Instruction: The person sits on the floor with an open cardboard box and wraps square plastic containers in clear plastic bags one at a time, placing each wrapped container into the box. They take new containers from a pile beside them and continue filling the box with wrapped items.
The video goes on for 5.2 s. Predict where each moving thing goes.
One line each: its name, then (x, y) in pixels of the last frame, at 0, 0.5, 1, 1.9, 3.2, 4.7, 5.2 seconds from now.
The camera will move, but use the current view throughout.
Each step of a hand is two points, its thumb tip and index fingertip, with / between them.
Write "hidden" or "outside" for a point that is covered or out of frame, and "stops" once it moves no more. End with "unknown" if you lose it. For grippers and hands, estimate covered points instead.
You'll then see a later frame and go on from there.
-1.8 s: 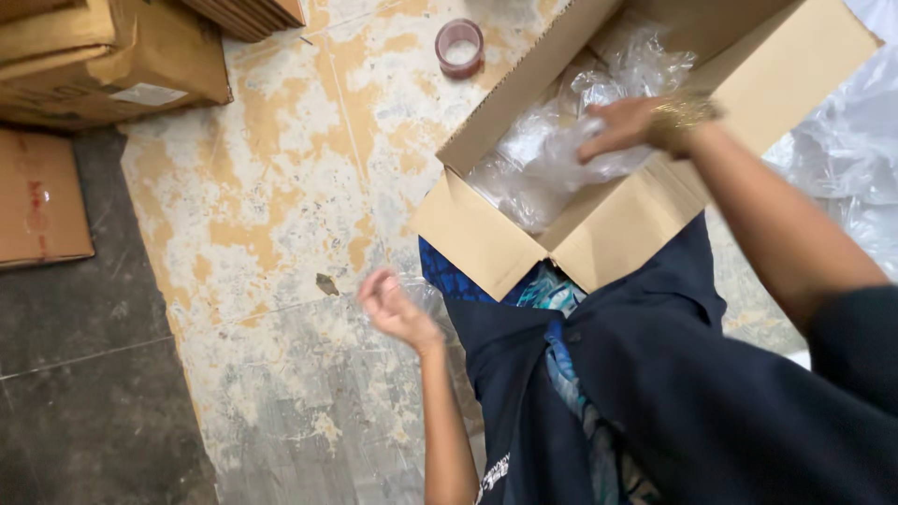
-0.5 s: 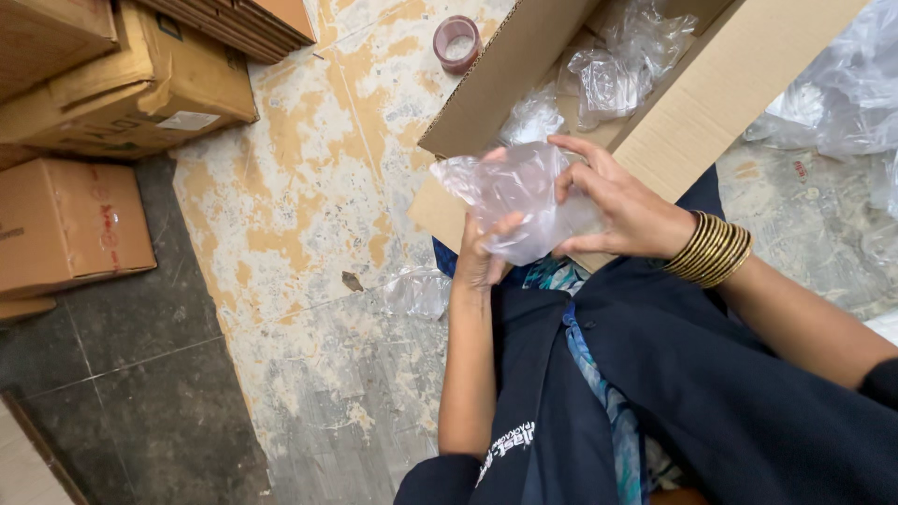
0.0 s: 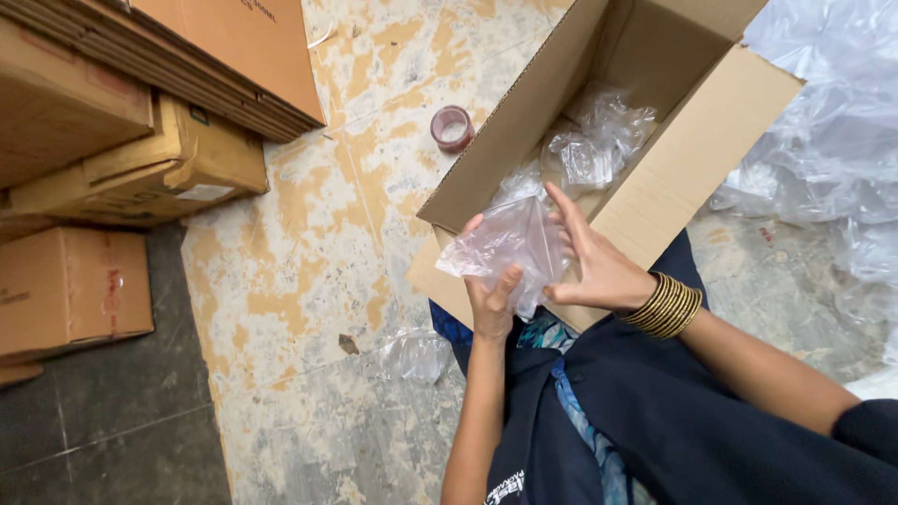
bagged clear square container: (514, 252) (456, 218) (551, 253) (516, 260) (538, 249) (525, 242) (578, 186)
left hand: (519, 269)/(478, 219) (479, 243)/(450, 195) (526, 266)/(492, 218) (548, 255)/(508, 214) (532, 253)/(494, 214) (504, 259)/(493, 206) (491, 233)/(466, 204)
right hand: (548, 295)/(553, 187) (491, 263)/(480, 181) (537, 287)/(530, 195) (555, 275)/(544, 194) (540, 281)/(535, 206) (541, 247)/(514, 216) (564, 198)/(577, 174)

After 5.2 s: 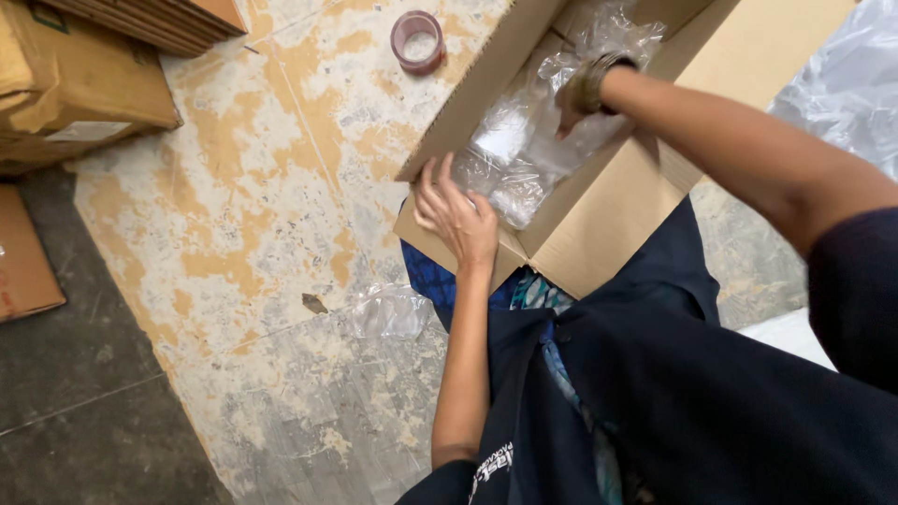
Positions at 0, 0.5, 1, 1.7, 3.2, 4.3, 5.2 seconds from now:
open cardboard box: (589, 119) (604, 117) (593, 114) (599, 113) (605, 103) (626, 153) (626, 153)
bagged clear square container: (568, 137) (534, 157) (546, 158) stops
clear square container: (596, 49) (596, 49) (593, 57) hidden hidden (593, 241) (612, 241)
clear plastic bag: (615, 35) (615, 35) (620, 48) hidden hidden (661, 276) (675, 285)
left hand: (470, 191)/(441, 159) (476, 207)/(473, 180) (473, 211)/(474, 190) (471, 212)/(478, 200) (544, 188)/(501, 156) (537, 244)/(519, 158) (535, 232)/(530, 165)
right hand: (546, 143)/(560, 112) (533, 140)/(534, 122) (537, 136)/(553, 48) unknown

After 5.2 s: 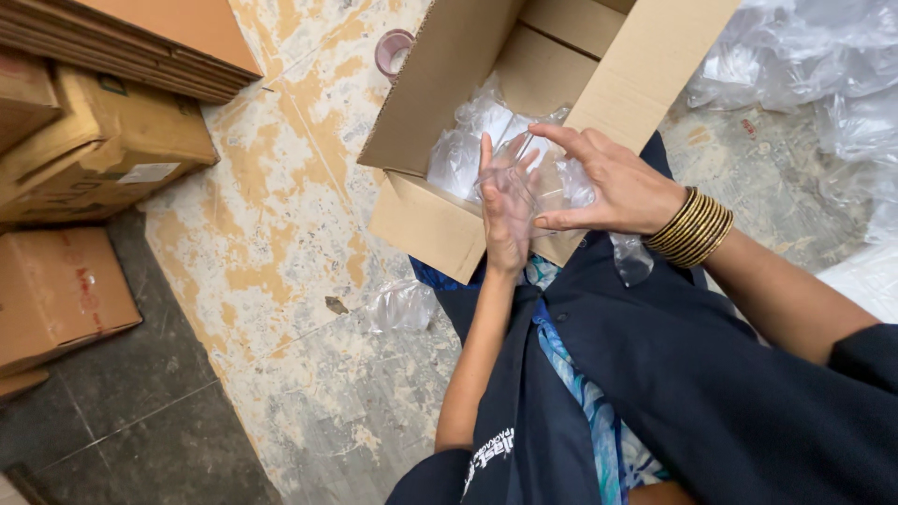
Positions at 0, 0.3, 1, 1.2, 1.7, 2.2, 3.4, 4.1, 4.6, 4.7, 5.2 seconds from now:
open cardboard box: (540, 98) (540, 98) (540, 98) (540, 98) (540, 98) (540, 98) (540, 98) (540, 98) (540, 98) (540, 98) (561, 106)
clear square container: (540, 180) (572, 167) (595, 152) (601, 143) (601, 143) (601, 143) (582, 197) (582, 231) (552, 50) (555, 47) (523, 80)
clear plastic bag: (603, 210) (638, 252) (656, 189) (673, 168) (640, 181) (652, 222) (593, 203) (573, 247) (552, 50) (555, 47) (522, 80)
left hand: (487, 191)/(489, 138) (541, 175)/(529, 142) (568, 184)/(535, 143) (568, 180)/(528, 137) (580, 171)/(580, 147) (590, 209)/(586, 215) (544, 139)/(565, 158) (550, 148)/(562, 152) (381, 282)/(342, 291) (409, 291)/(348, 302) (437, 299)/(391, 281)
right hand: (544, 226)/(536, 126) (564, 214)/(584, 114) (623, 153)/(643, 112) (681, 104)/(660, 104) (640, 147)/(637, 101) (688, 173)/(682, 201) (625, 171)/(605, 132) (625, 256)/(573, 207) (594, 54)/(600, 41) (574, 45)/(581, 30) (504, 70)/(516, 41)

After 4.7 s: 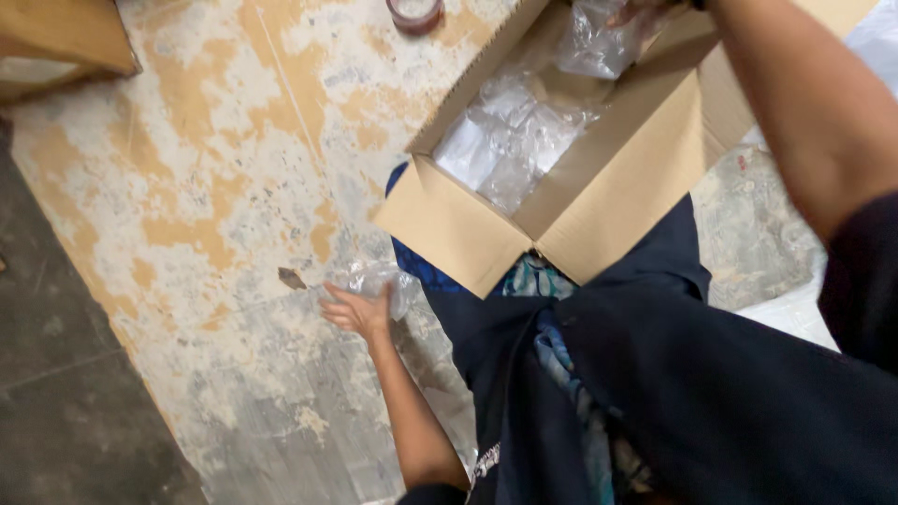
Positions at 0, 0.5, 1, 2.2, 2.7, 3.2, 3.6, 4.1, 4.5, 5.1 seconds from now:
open cardboard box: (582, 112) (607, 114) (630, 63) stops
clear square container: (599, 39) (556, 66) (553, 60) hidden hidden hidden hidden hidden hidden hidden
clear plastic bag: (599, 39) (556, 66) (553, 60) hidden hidden hidden hidden hidden hidden hidden
bagged clear square container: (376, 288) (384, 278) (474, 234) hidden hidden hidden hidden hidden hidden hidden
bagged clear square container: hidden hidden hidden hidden (861, 111) (820, 135) (772, 164) (738, 150) (718, 162) (716, 160)
left hand: (386, 274)/(315, 278) (413, 284)/(364, 258) (456, 247)/(426, 176) (473, 169)/(415, 142) (680, 114)/(699, 73) (766, 159)/(831, 53) (763, 183)/(712, 102) (719, 196)/(680, 94) (706, 197)/(671, 90) (706, 198)/(665, 91)
right hand: (624, 45)/(631, 27) (541, 51)/(558, 19) (510, 222)/(459, 169) (866, 48)/outside (790, 103)/(856, 70) unknown

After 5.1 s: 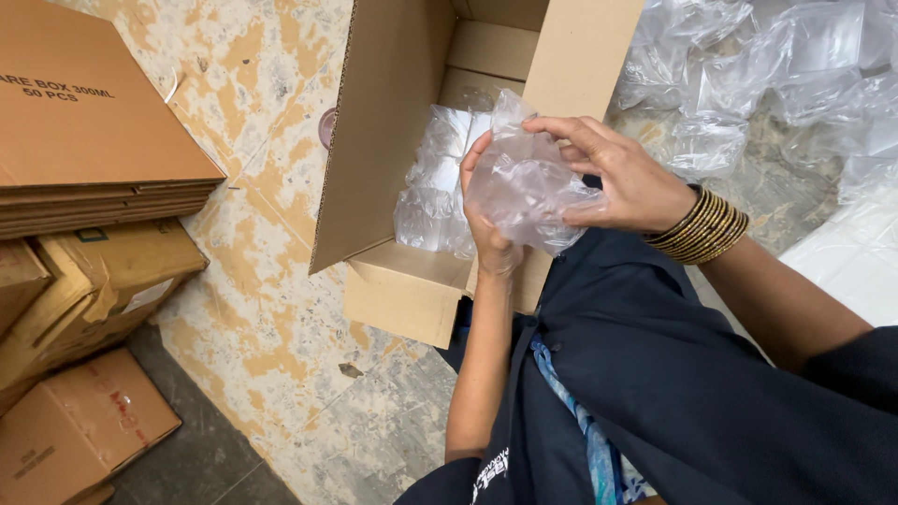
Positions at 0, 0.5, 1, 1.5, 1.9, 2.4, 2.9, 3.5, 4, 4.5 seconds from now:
bagged clear square container: (526, 185) (485, 189) (459, 197) (466, 64) (457, 85) (459, 76) stops
bagged clear square container: (706, 144) (706, 144) (706, 144) (706, 144) (706, 144) (706, 144) (683, 150) (597, 115) (585, 152) (558, 171)
left hand: (512, 229)/(486, 138) (469, 226)/(443, 154) (447, 218)/(419, 164) (398, 189)/(378, 168) (462, 247)/(453, 240) (455, 255)/(456, 251) (520, 229)/(497, 193) (589, 149)/(528, 95) (571, 160)/(550, 106) (535, 162)/(511, 132)
right hand: (558, 222)/(530, 126) (521, 213)/(476, 137) (491, 220)/(453, 146) (472, 64)/(498, 41) (450, 71)/(459, 52) (672, 34)/(691, 5) (677, 147)/(715, 109) (592, 185)/(645, 71) (585, 213)/(608, 88) (569, 208)/(596, 103)

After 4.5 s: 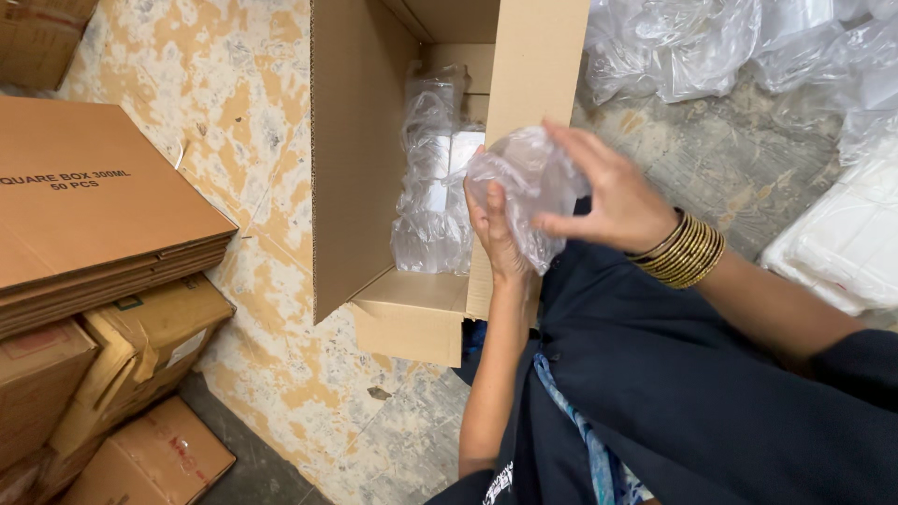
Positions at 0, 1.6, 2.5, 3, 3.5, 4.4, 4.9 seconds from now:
bagged clear square container: (525, 189) (465, 64) (464, 98) stops
bagged clear square container: hidden hidden hidden (705, 35) (717, 2) (405, 208) (397, 230)
left hand: (499, 186)/(479, 155) (402, 224)/(387, 211) (406, 265)/(396, 258) (469, 180)/(463, 164) (573, 151)/(537, 110) (418, 238)/(371, 222) (410, 244)/(367, 235)
right hand: (538, 226)/(547, 121) (427, 101)/(433, 52) outside (642, 59)/(667, 27) (682, 39)/outside (597, 82)/outside unknown

